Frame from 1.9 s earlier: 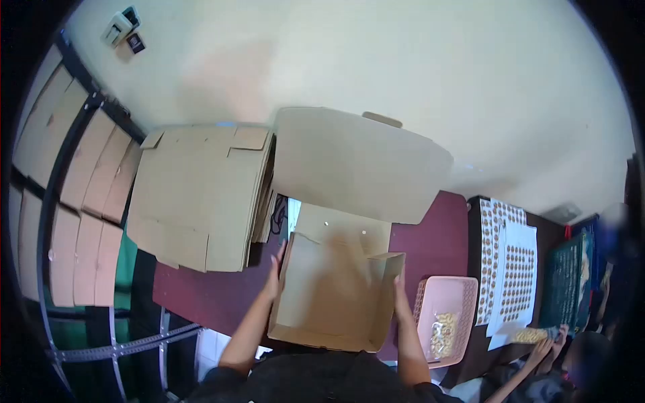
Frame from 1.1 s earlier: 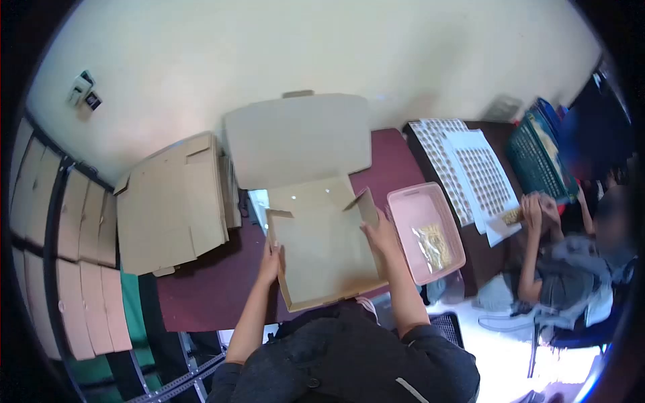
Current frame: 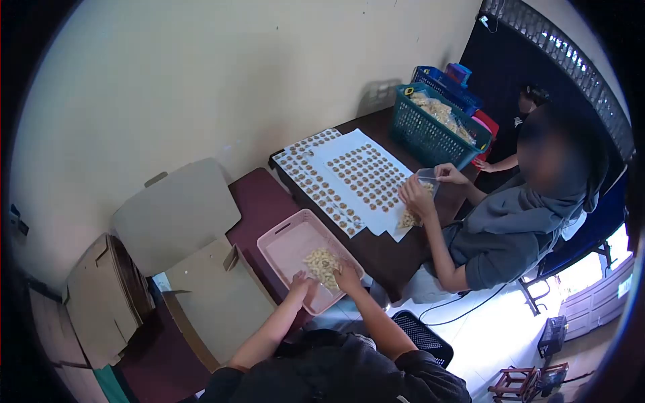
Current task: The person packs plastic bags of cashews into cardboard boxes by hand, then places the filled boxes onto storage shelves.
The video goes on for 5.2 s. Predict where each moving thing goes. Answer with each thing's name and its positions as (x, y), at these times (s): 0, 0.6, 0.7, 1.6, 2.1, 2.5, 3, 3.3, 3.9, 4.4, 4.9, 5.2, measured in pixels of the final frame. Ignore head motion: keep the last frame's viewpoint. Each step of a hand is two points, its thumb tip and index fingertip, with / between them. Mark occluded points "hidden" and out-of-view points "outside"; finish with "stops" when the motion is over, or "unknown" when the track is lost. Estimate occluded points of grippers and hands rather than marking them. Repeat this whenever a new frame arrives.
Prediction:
clear zip bag of cashews: (322, 268) (319, 264) (320, 255) (332, 242) (317, 259) (277, 289) (231, 334) (215, 340) (188, 327) (184, 319) (177, 321) (178, 322)
left hand: (308, 277)/(300, 268) (319, 261)/(315, 261) (318, 259)/(311, 253) (329, 248)/(319, 242) (316, 269)/(305, 258) (275, 298)/(268, 284) (225, 341)/(222, 327) (215, 348)/(207, 333) (190, 339)/(181, 321) (177, 326)/(174, 312) (177, 332)/(168, 315) (175, 331)/(168, 315)
right hand: (333, 271)/(339, 259) (324, 262)/(332, 254) (323, 257)/(330, 247) (341, 248)/(345, 232) (321, 269)/(321, 249) (289, 298)/(283, 280) (240, 341)/(238, 326) (224, 348)/(225, 331) (191, 335)/(194, 319) (188, 324)/(200, 293) (185, 332)/(191, 295) (187, 334)/(193, 296)

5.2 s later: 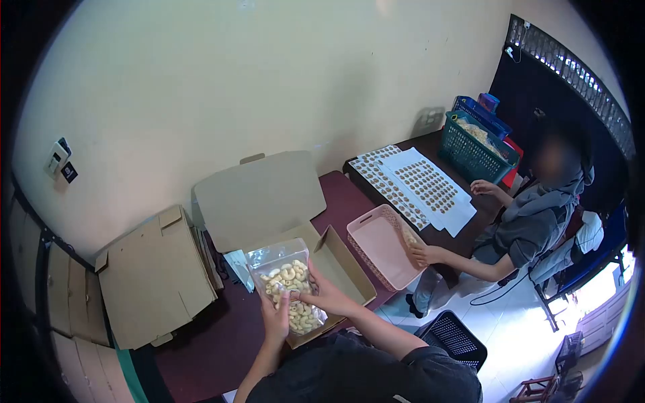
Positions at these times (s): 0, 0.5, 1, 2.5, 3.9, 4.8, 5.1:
clear zip bag of cashews: (287, 284) (289, 287) (288, 285) (291, 290) (319, 274) (338, 266) (338, 265)
left hand: (283, 294)/(270, 279) (289, 296)/(269, 280) (301, 301)/(277, 282) (305, 306)/(281, 285) (332, 287)/(308, 271) (349, 280)/(330, 265) (349, 280)/(329, 265)
right hand: (298, 295)/(307, 258) (301, 291)/(306, 259) (301, 287)/(303, 260) (301, 293)/(312, 260) (333, 276)/(332, 247) (351, 266)/(348, 241) (350, 267)/(345, 240)

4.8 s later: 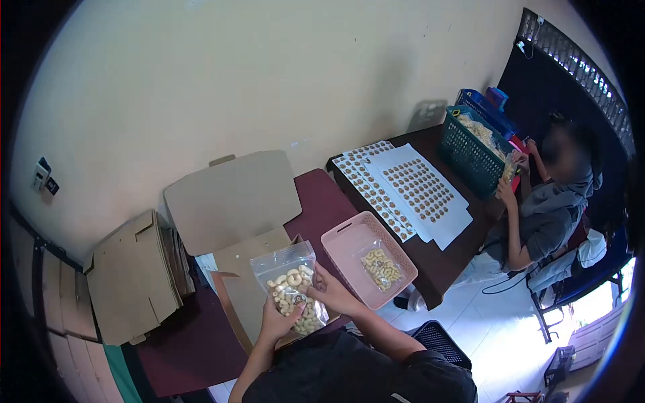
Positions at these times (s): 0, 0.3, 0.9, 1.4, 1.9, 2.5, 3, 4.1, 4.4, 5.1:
left hand: (303, 305)/(286, 285) (303, 305)/(285, 285) (303, 303)/(285, 284) (295, 293)/(279, 282) (293, 301)/(276, 285) (288, 298)/(271, 281) (281, 294)/(270, 287) (299, 308)/(275, 287) (297, 300)/(271, 285) (284, 296)/(278, 290)
right hand: (303, 292)/(306, 261) (303, 292)/(303, 260) (301, 290)/(300, 258) (301, 292)/(306, 254) (295, 291)/(296, 264) (297, 282)/(295, 273) (292, 290)/(293, 270) (294, 291)/(291, 276) (302, 294)/(301, 266) (294, 290)/(294, 291)

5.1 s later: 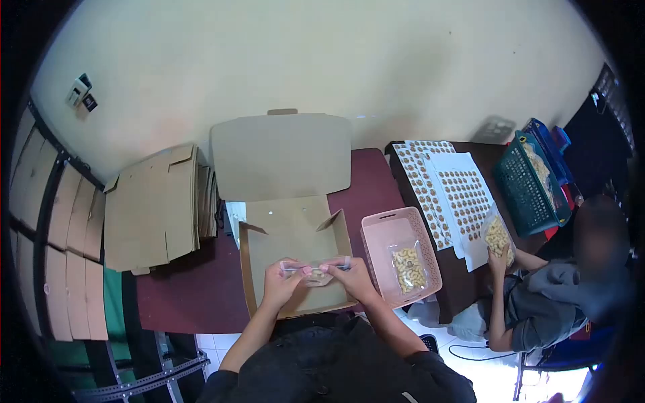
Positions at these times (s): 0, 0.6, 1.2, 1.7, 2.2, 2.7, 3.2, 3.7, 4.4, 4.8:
clear zip bag of cashews: (315, 273) (312, 286) (310, 263) (309, 284) (306, 290) (310, 270) (300, 267) (307, 270) (317, 261) (311, 259)
left hand: (311, 273)/(307, 264) (284, 266)/(288, 246) (314, 274)/(308, 256) (291, 275)/(301, 270) (280, 284)/(296, 283) (280, 264)/(281, 264) (316, 277)/(304, 257) (297, 268)/(301, 257) (319, 276)/(307, 258) (314, 271)/(302, 252)
right hand: (324, 270)/(324, 269) (335, 264)/(325, 270) (315, 263)/(319, 245) (327, 265)/(321, 264) (340, 271)/(324, 276) (338, 255)/(325, 258) (306, 268)/(307, 244) (324, 253)/(320, 257) (348, 234)/(339, 226) (318, 262)/(321, 245)

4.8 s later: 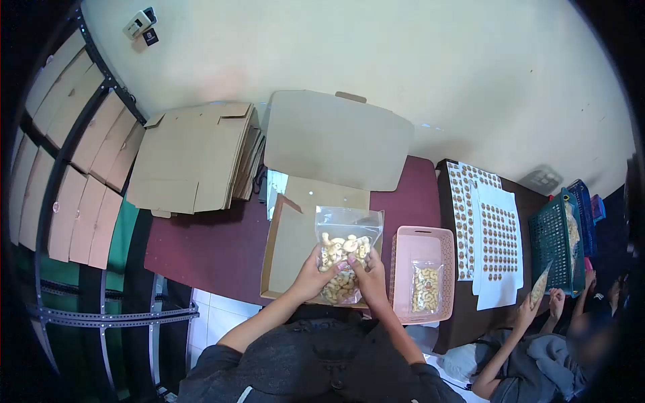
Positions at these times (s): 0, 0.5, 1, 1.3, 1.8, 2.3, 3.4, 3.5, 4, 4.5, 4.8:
clear zip bag of cashews: (346, 254) (344, 258) (341, 263) (324, 260) (303, 262) (292, 256) (286, 255) stops
clear zip bag of cashews: (426, 287) (426, 287) (426, 287) (426, 287) (426, 287) (426, 287) (441, 275) (436, 269) (338, 234) (342, 248) (347, 249)
left hand: (342, 266)/(335, 243) (345, 275)/(336, 249) (344, 275)/(331, 247) (312, 261)/(296, 256) (306, 264)/(299, 242) (297, 279)/(296, 253) (436, 281)/(427, 249) (439, 282)/(429, 252) (330, 251)/(323, 228) (334, 273)/(325, 252) (338, 266)/(335, 246)
right hand: (349, 258)/(357, 242) (343, 265)/(358, 238) (343, 256)/(346, 247) (331, 265)/(327, 258) (305, 263)/(303, 261) (314, 272)/(316, 267) (428, 291)/(438, 288) (424, 291)/(435, 286) (343, 245)/(357, 227) (344, 263)/(362, 238) (359, 267)/(390, 242)

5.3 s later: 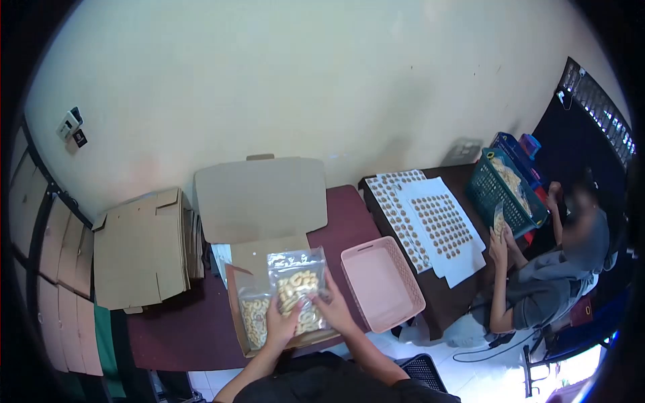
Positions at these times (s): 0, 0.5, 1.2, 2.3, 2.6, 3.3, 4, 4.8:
clear zip bag of cashews: (299, 290) (309, 293) (275, 277) (262, 283) (264, 282) (250, 285) (250, 293) (264, 331)
left hand: (298, 303)/(288, 292) (310, 306)/(297, 292) (271, 294)/(255, 275) (267, 306)/(248, 278) (265, 304)/(252, 280) (246, 296)/(244, 280) (254, 313)/(239, 289) (243, 327)/(249, 320)
right hand: (311, 297)/(326, 270) (323, 308)/(322, 299) (288, 290)/(288, 285) (266, 291)/(277, 267) (266, 289)/(279, 268) (255, 293)/(264, 264) (255, 279)/(259, 270) (274, 312)/(269, 314)

